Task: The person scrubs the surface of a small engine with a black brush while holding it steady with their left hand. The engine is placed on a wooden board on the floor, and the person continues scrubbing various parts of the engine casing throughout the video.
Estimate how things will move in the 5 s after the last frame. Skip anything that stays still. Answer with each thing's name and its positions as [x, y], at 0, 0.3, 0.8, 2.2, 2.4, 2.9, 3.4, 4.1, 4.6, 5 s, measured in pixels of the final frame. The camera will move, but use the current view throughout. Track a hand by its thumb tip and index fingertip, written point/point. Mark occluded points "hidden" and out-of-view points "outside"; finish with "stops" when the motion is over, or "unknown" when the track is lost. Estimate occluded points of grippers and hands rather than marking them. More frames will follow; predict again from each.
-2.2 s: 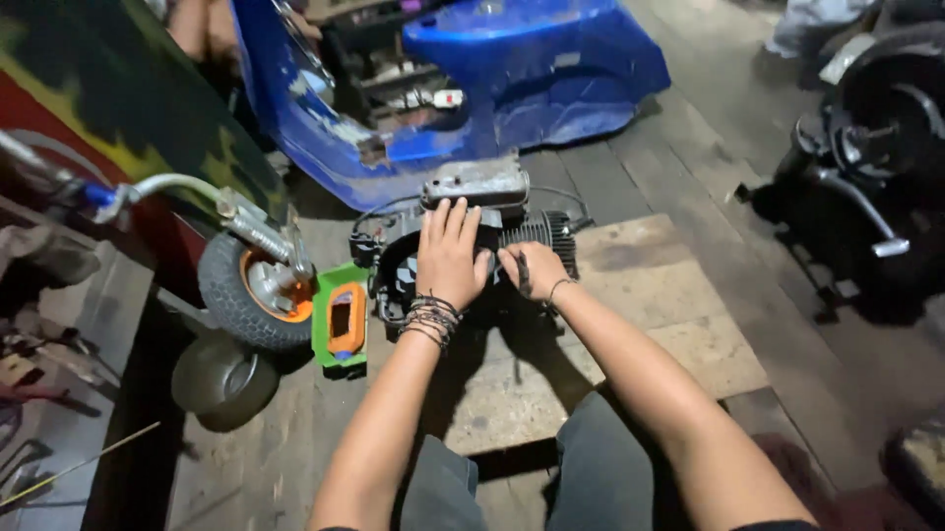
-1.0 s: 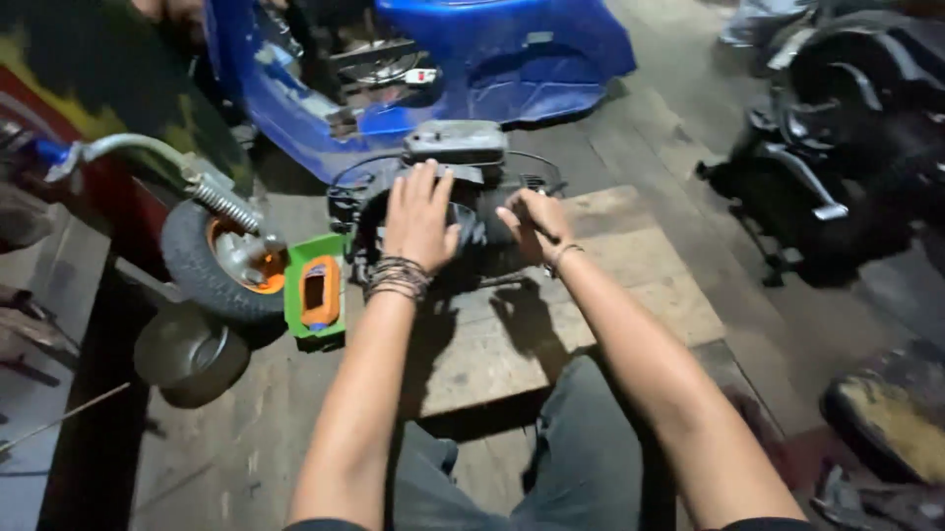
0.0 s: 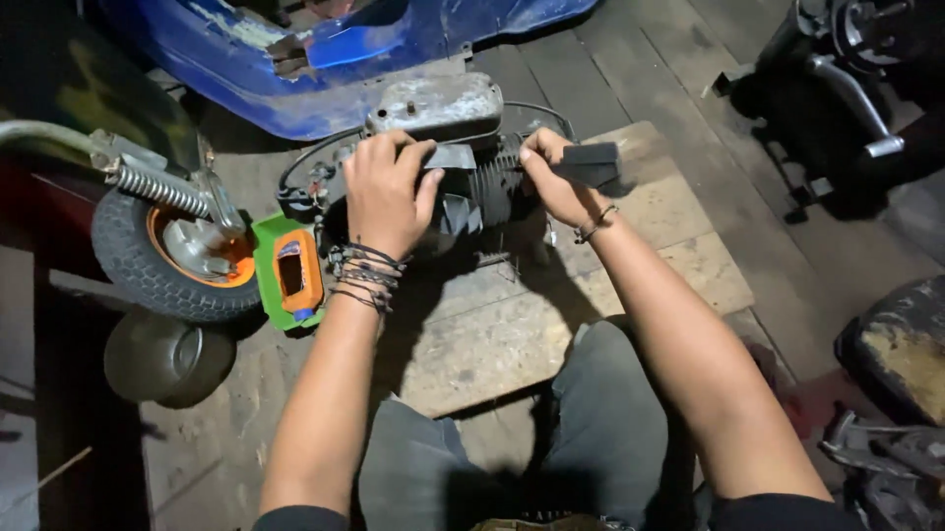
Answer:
black brush: [585, 165] [567, 160] [492, 199] [490, 219] [493, 214] [495, 217] [559, 201] [511, 219] [499, 216] [560, 182]
left hand: [441, 171]/[431, 146] [445, 174]/[426, 150] [455, 175]/[426, 155] [421, 165]/[431, 144] [418, 169]/[432, 149] [415, 174]/[428, 145] [426, 175]/[427, 144] stops
right hand: [526, 150]/[523, 162] [510, 142]/[518, 172] [475, 175]/[493, 184] [474, 195]/[491, 202] [478, 190]/[496, 196] [487, 201]/[501, 210] [501, 177]/[511, 197] [478, 192]/[500, 199] [468, 202]/[486, 213] [499, 165]/[510, 188]

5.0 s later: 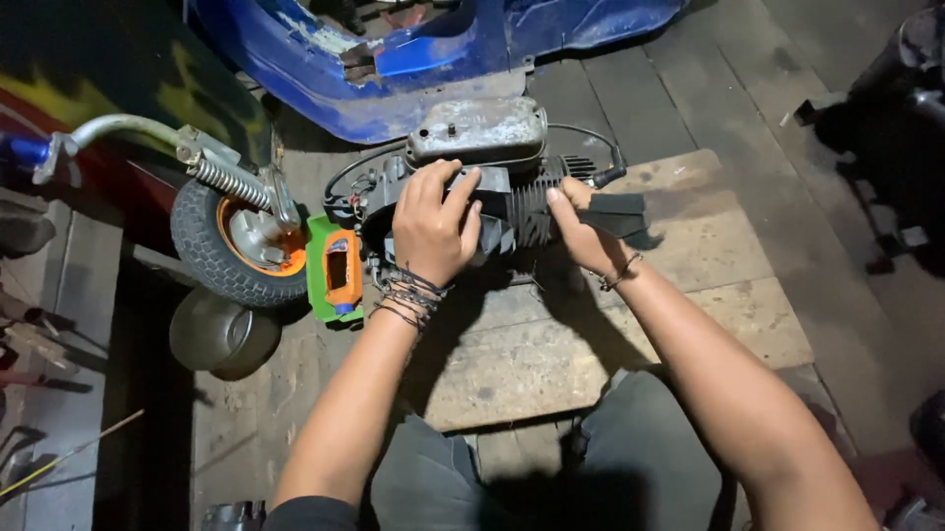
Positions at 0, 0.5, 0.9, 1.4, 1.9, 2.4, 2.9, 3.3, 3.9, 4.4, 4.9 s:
black brush: [611, 215] [525, 254] [531, 258] [540, 256] [536, 257] [543, 255] [531, 260] [557, 238] [553, 255] [548, 243] [547, 307]
left hand: [477, 198]/[477, 168] [481, 188]/[480, 167] [485, 190]/[482, 168] [488, 204]/[483, 176] [493, 206]/[485, 175] [488, 216]/[484, 176] stops
right hand: [549, 193]/[559, 217] [509, 226]/[527, 234] [515, 223]/[531, 234] [521, 232]/[539, 236] [517, 233]/[535, 239] [521, 222]/[539, 233] [517, 232]/[535, 242] [523, 214]/[540, 230] [522, 224]/[541, 233] [520, 202]/[535, 218] [517, 284]/[535, 287]

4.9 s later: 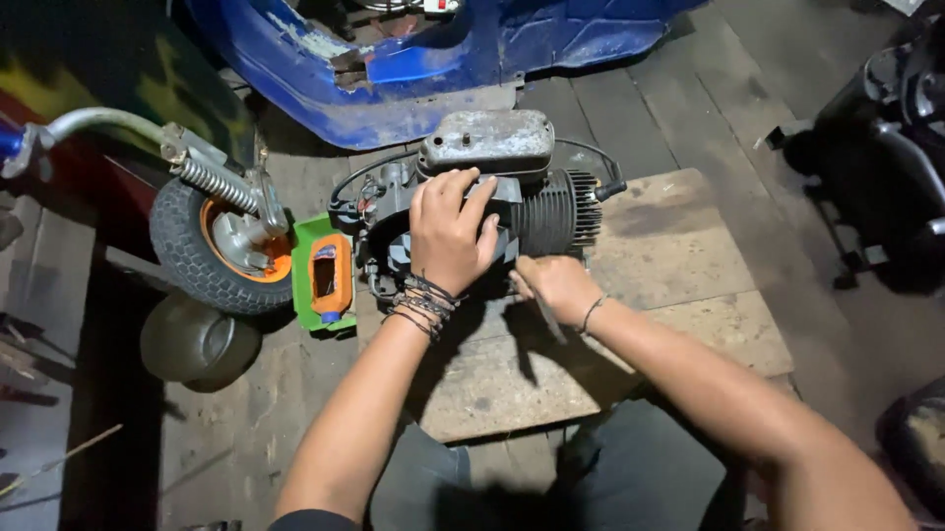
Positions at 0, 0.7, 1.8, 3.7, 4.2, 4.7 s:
black brush: [543, 307] [560, 297] [544, 247] [615, 226] [614, 232] [533, 254]
left hand: [494, 211]/[494, 177] [477, 197]/[491, 173] [481, 200]/[496, 180] [468, 204]/[489, 186] [473, 205]/[496, 187] [477, 202]/[498, 184]
right hand: [515, 284]/[532, 287] [526, 258]/[540, 265] [514, 217]/[534, 227] [547, 214]/[545, 233] [551, 206]/[560, 238] [513, 214]/[531, 235]

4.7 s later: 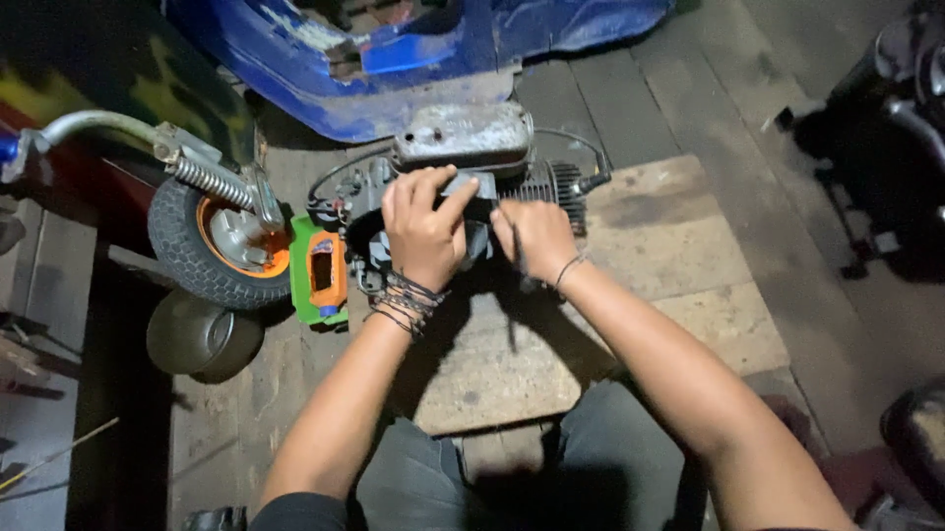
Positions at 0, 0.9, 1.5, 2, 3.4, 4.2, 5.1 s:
black brush: [518, 251] [524, 238] [537, 275] [592, 219] [520, 255] [535, 256] [533, 319]
right hand: [497, 211]/[517, 232] [503, 214]/[519, 232] [511, 258]/[529, 276] [528, 197]/[537, 228] [499, 221]/[520, 236] [503, 223]/[524, 239] [510, 273]/[523, 276]

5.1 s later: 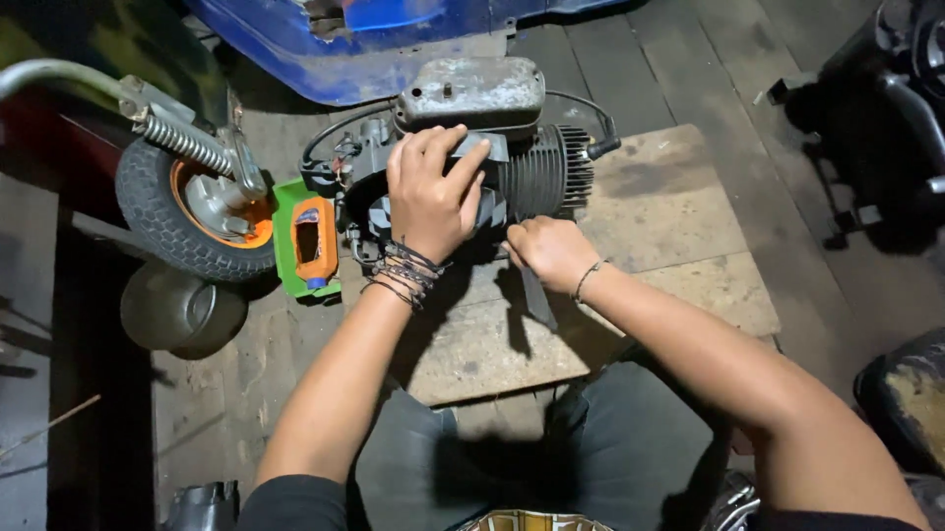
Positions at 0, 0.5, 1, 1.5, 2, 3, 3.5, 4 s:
black brush: [534, 292] [529, 289] [526, 304] [583, 255] [586, 202] [545, 196] [572, 187] [571, 166]
left hand: [482, 168]/[487, 142] [482, 167]/[486, 145] [504, 172]/[488, 150] [490, 161]/[486, 161] [489, 161]/[480, 162] [491, 163]/[477, 170] stops
right hand: [512, 244]/[526, 247] [509, 240]/[526, 243] [502, 261]/[518, 263] [540, 197]/[552, 217] [536, 160]/[544, 191] [520, 172]/[535, 198] [527, 181]/[541, 204] [527, 171]/[536, 191]

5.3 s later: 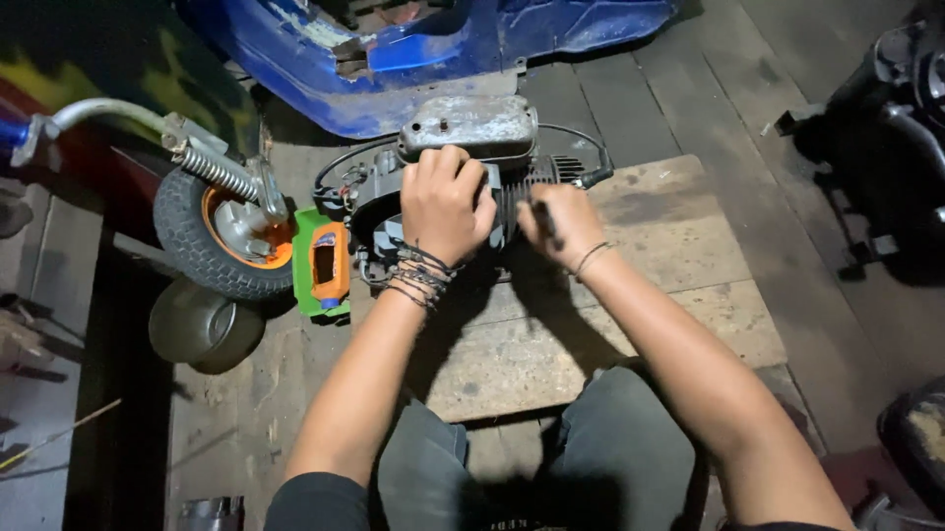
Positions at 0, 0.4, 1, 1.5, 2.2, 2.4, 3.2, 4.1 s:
black brush: [545, 223] [537, 215] [623, 192] [591, 203] [527, 227] [524, 224] [538, 236] [537, 235]
right hand: [521, 207]/[538, 213] [525, 187]/[538, 200] [550, 196]/[571, 206] [536, 185]/[551, 198] [528, 188]/[533, 197] [529, 186]/[535, 195] [523, 203]/[536, 208] [526, 199]/[535, 203]

